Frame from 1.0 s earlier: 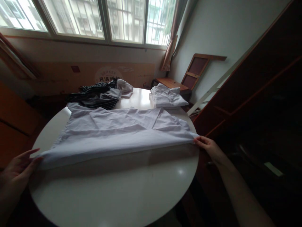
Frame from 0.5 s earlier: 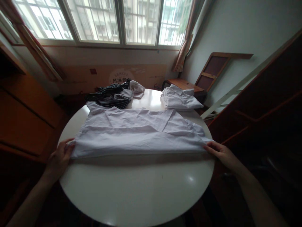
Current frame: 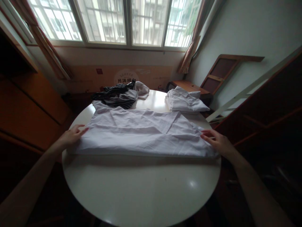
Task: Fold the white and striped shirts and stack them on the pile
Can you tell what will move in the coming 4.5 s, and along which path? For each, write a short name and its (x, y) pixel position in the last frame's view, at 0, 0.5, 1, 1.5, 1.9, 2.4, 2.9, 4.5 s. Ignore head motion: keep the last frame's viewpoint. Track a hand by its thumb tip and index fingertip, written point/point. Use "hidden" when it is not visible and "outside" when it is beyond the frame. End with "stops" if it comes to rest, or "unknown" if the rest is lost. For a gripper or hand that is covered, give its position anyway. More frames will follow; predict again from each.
right hand: (200, 135)/(201, 134) (185, 135)/(185, 137) (184, 131)/(187, 131) (145, 135)/(142, 128) (167, 140)/(167, 131) (182, 141)/(185, 131) (166, 121)/(165, 114) (183, 143)/(179, 143)

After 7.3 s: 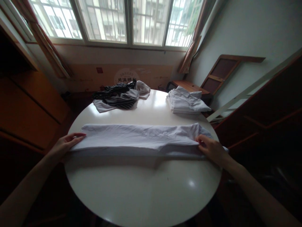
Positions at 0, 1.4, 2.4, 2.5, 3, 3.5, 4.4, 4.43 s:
right hand: (199, 145)/(198, 144) (139, 137)/(140, 128) (189, 131)/(190, 125) (197, 128)/(194, 124) (203, 129)/(205, 132) (204, 124)/(205, 120) (206, 121)/(205, 117) (205, 122)/(205, 117)

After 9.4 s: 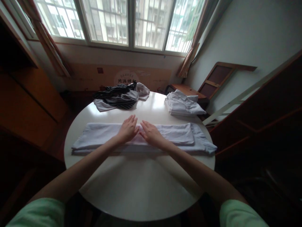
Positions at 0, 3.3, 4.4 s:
white shirt: (143, 139) (167, 135) (168, 138)
left hand: (137, 128)/(136, 120) (143, 155)/(148, 146) (134, 147)/(143, 136)
right hand: (141, 133)/(141, 125) (148, 138)/(143, 138) (168, 140)/(169, 134)

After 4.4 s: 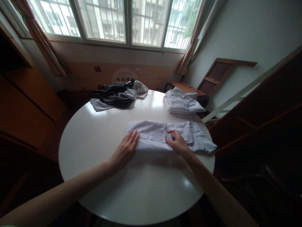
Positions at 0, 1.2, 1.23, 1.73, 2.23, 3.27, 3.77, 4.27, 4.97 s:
white shirt: (166, 137) (165, 137) (164, 136) (164, 137) (164, 138) (142, 138) (142, 137) (165, 137) (164, 137)
left hand: (131, 148)/(140, 136) (137, 124)/(138, 120) (138, 123)/(138, 119) (138, 122)/(131, 126) (144, 128)/(142, 120) (80, 139)/(85, 132) unknown
right hand: (166, 140)/(167, 134) (164, 136)/(166, 130) (164, 136)/(166, 130) (163, 138)/(165, 132) (163, 137)/(164, 132) (112, 166)/(116, 140) (116, 143)/(117, 132) unknown

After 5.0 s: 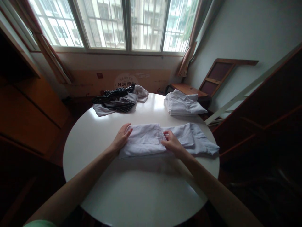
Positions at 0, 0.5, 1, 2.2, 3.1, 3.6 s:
left hand: (131, 130)/(131, 125) (133, 133)/(135, 127) (132, 129)/(132, 128) (157, 122)/(156, 125) (157, 123)/(155, 124) (157, 120)/(157, 118)
right hand: (162, 142)/(163, 135) (166, 136)/(169, 139) (164, 148)/(169, 150) (166, 153)/(168, 154) (164, 149)/(171, 154) (162, 135)/(163, 139)

